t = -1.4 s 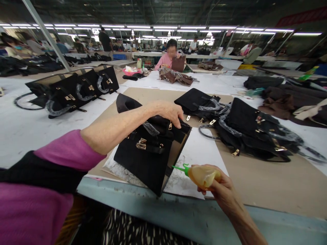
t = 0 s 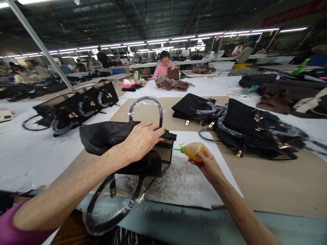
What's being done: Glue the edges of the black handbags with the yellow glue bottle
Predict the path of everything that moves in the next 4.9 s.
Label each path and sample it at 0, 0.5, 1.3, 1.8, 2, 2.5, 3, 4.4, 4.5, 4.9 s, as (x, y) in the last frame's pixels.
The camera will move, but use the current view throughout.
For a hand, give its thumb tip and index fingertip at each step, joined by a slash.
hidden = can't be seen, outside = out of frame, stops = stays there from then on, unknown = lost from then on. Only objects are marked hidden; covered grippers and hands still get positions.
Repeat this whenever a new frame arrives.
yellow glue bottle with green nozzle: (195, 151) (193, 155) (193, 161) (196, 162) (193, 164) (193, 170) (194, 182) (199, 193) (198, 190) (200, 198)
black handbag with gold clasps: (130, 150) (132, 155) (123, 166) (122, 167) (122, 168) (121, 169) (122, 169) (125, 169) stops
left hand: (161, 139)/(160, 136) (161, 145)/(159, 141) (151, 159)/(158, 153) (151, 165)/(158, 156) (150, 164)/(158, 156) (151, 165)/(158, 157) (153, 163)/(158, 156) (156, 163)/(158, 155) (156, 162)/(158, 155) (158, 159)/(159, 153)
right hand: (198, 151)/(195, 146) (195, 154)/(192, 150) (196, 160)/(193, 156) (197, 162)/(196, 159) (196, 163)/(196, 160) (198, 170)/(195, 165) (199, 181)/(194, 178) (207, 193)/(202, 188) (206, 192)/(200, 185) (206, 197)/(198, 191)

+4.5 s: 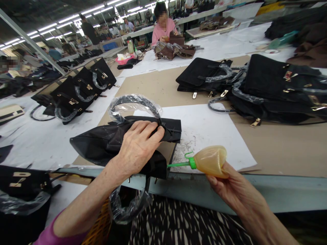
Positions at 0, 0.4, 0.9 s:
yellow glue bottle with green nozzle: (209, 161) (211, 169) (205, 153)
right hand: (219, 163)/(211, 156) (220, 168)/(209, 162) (206, 153)/(202, 146)

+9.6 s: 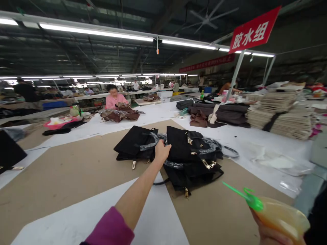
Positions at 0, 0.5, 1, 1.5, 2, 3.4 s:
yellow glue bottle with green nozzle: hidden hidden outside outside (200, 207) (155, 225)
black handbag with gold clasps: (185, 145) (187, 139) (157, 157) (125, 219) (145, 243) outside
left hand: (171, 148)/(168, 146) (178, 139)/(175, 139) (141, 162)/(140, 157) outside outside (89, 189)/(103, 186)

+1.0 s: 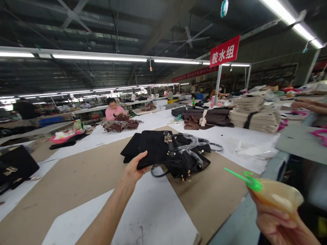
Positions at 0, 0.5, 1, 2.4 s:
yellow glue bottle with green nozzle: (276, 195) (233, 187) (182, 161) (160, 167)
black handbag with gold clasps: (158, 148) (141, 187) (155, 205) (136, 206)
left hand: (148, 153)/(147, 150) (127, 228)/(129, 210) outside/(136, 233) (117, 169)/(124, 169)
right hand: (280, 207)/(262, 187) (232, 199)/(217, 180) (183, 167)/(173, 160) (169, 170)/(162, 170)

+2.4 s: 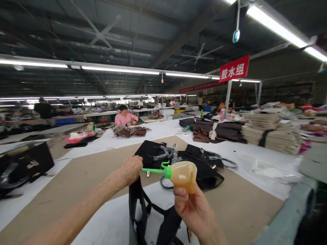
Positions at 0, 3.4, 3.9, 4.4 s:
black handbag with gold clasps: (153, 214) hidden hidden outside

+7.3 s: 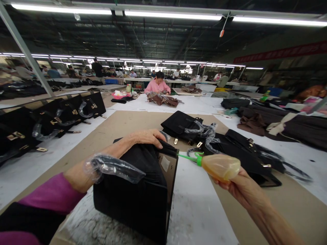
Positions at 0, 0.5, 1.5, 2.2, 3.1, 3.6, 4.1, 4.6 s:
yellow glue bottle with green nozzle: (220, 167) (219, 171) (210, 194) (200, 216) (204, 194) (198, 188) (199, 199) (200, 212)
black handbag with gold clasps: (136, 191) (135, 190) (135, 191) (126, 209) (128, 209) (127, 210) (126, 213) (126, 214)
left hand: (161, 149)/(165, 149) (161, 150)/(166, 149) (160, 151)/(165, 151) (154, 167)/(160, 164) (149, 171)/(160, 170) (148, 175)/(158, 173) (146, 179)/(157, 176) (145, 180)/(156, 177)
right hand: (221, 172)/(214, 158) (223, 176)/(214, 163) (212, 201)/(203, 184) (204, 223)/(194, 206) (208, 197)/(203, 189) (201, 190)/(197, 183) (203, 201)/(200, 194) (206, 216)/(198, 206)

